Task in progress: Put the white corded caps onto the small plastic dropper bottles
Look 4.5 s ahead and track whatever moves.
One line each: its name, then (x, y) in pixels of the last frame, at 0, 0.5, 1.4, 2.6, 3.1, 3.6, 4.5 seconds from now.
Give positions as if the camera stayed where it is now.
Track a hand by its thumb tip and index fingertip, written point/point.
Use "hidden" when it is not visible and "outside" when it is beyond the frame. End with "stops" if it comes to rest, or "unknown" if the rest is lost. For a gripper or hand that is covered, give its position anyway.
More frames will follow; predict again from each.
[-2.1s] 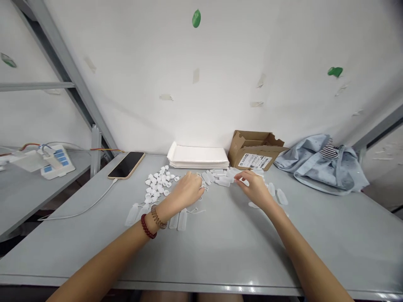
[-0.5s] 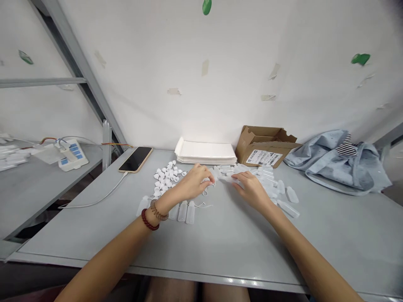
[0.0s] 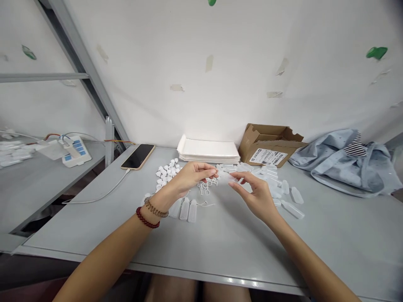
translucent plastic dropper bottle: (226, 178) (226, 178) (225, 181) (231, 194) (214, 200) (201, 184) (204, 187)
white corded cap: (213, 175) (211, 175) (221, 175) (232, 180) (219, 187) (207, 172) (208, 175)
left hand: (218, 172)/(218, 173) (216, 170)/(217, 173) (223, 174)/(224, 177) (235, 209)/(236, 183) (209, 209)/(218, 197) (199, 194)/(206, 177) (202, 198)/(208, 180)
right hand: (231, 182)/(229, 176) (231, 182)/(230, 177) (226, 187)/(225, 176) (235, 179)/(224, 178) (222, 185)/(219, 198) (205, 190)/(199, 194) (232, 171)/(220, 164)

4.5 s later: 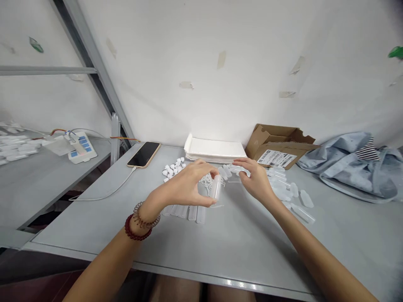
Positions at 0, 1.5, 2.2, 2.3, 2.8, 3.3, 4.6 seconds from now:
translucent plastic dropper bottle: (216, 188) (214, 212) (210, 214) stops
translucent plastic dropper bottle: hidden hidden hidden hidden hidden (252, 172) (228, 179)
white corded cap: (219, 176) (216, 202) (212, 203) stops
white corded cap: hidden hidden hidden hidden (250, 183) (253, 177) (221, 174)
left hand: (214, 200)/(219, 182) (212, 221)/(209, 208) (209, 224)/(205, 207) (210, 228)/(207, 206) (245, 189)/(246, 190) (251, 181)/(250, 186) (222, 171)/(224, 172)
right hand: (242, 172)/(229, 165) (222, 204)/(218, 211) (216, 206)/(213, 209) (218, 204)/(214, 207) (256, 171)/(250, 172) (249, 179)/(245, 180) (231, 186)/(229, 181)

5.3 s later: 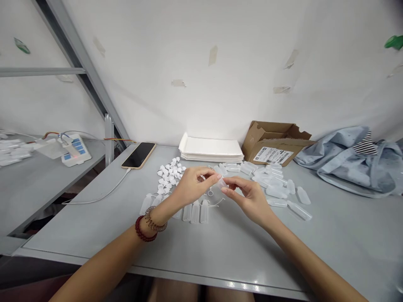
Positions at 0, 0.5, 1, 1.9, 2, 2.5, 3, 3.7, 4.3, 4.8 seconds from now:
translucent plastic dropper bottle: (221, 182) (221, 183) (229, 180) (220, 190) (220, 194) (212, 214) (214, 215) stops
white corded cap: (219, 177) (220, 176) (224, 170) (223, 179) (223, 182) (216, 204) stops
white corded cap: hidden hidden hidden hidden hidden hidden hidden hidden (210, 194) (208, 173)
left hand: (220, 175)/(222, 183) (222, 176)/(222, 178) (228, 191)/(226, 169) (217, 199)/(223, 182) (217, 204)/(222, 187) (210, 225)/(212, 209) (213, 233)/(212, 209) (205, 182)/(207, 186) (208, 192)/(209, 198) (208, 171)/(210, 174)
right hand: (223, 188)/(220, 185) (222, 187)/(218, 170) (230, 179)/(222, 173) (227, 183)/(223, 185) (227, 186)/(223, 189) (225, 205)/(219, 211) (224, 206)/(219, 210) (239, 174)/(229, 169) (229, 171)/(216, 169) (224, 172)/(216, 172)

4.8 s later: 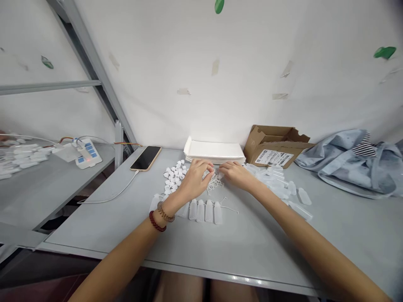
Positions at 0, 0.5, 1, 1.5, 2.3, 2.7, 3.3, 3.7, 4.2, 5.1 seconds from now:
translucent plastic dropper bottle: (221, 172) (225, 181) (222, 183) (225, 185) (224, 185) (224, 183) (230, 179) (229, 188) (236, 197) (228, 209)
white corded cap: (212, 174) (221, 178) (218, 180) (217, 174) (218, 175) (216, 176) (229, 173) (229, 176) (236, 183) (228, 199)
left hand: (212, 173)/(213, 175) (223, 177)/(223, 177) (226, 181)/(221, 185) (218, 168)/(219, 180) (220, 171)/(220, 176) (223, 177)/(219, 184) (227, 186)/(229, 171) (232, 196)/(231, 180) (239, 209)/(238, 182) (229, 218)/(224, 203)
right hand: (227, 173)/(219, 173) (225, 185)/(220, 179) (224, 188)/(219, 175) (227, 183)/(218, 177) (226, 184)/(223, 173) (225, 188)/(219, 175) (231, 184)/(229, 174) (231, 181)/(231, 179) (235, 183)/(229, 184) (234, 203)/(231, 207)

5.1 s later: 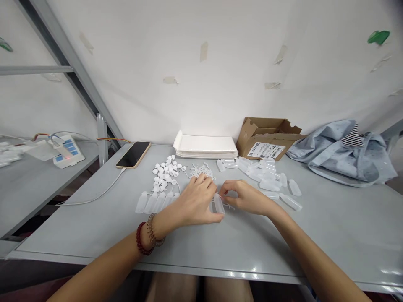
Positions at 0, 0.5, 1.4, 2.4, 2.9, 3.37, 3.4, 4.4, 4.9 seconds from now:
translucent plastic dropper bottle: hidden hidden (221, 166) (218, 174) (223, 171) (220, 172) (219, 173) (224, 170) (224, 174)
white corded cap: hidden hidden (205, 174) (205, 163) (197, 151) (208, 159) (210, 161) (221, 166) (221, 170)
left hand: (220, 214)/(215, 198) (217, 219)/(211, 203) (203, 174)/(204, 179) (208, 159)/(207, 162) (198, 149)/(195, 148) (208, 158)/(207, 158) (210, 160)/(208, 159) (216, 169)/(222, 170) (222, 171)/(223, 168)
right hand: (225, 198)/(222, 202) (224, 200)/(219, 205) (225, 164)/(223, 166) (219, 178)/(216, 173) (222, 175)/(219, 169) (221, 177)/(218, 171) (220, 177)/(218, 171) (225, 173)/(222, 162) (223, 177)/(221, 167)

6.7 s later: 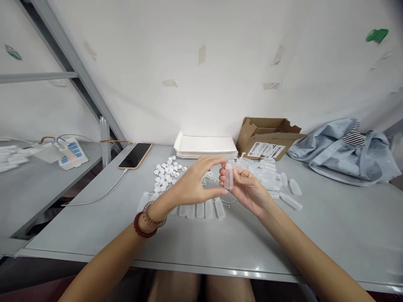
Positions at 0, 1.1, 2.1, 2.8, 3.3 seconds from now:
translucent plastic dropper bottle: (229, 176) (227, 182) (227, 205) stops
white corded cap: (230, 162) (231, 169) (227, 193) stops
left hand: (227, 190)/(229, 162) (227, 188)/(229, 176) (231, 215)/(222, 200) stops
right hand: (230, 170)/(225, 169) (233, 170)/(228, 175) (233, 198)/(229, 204) (237, 199)/(228, 203) (238, 200)/(231, 204)

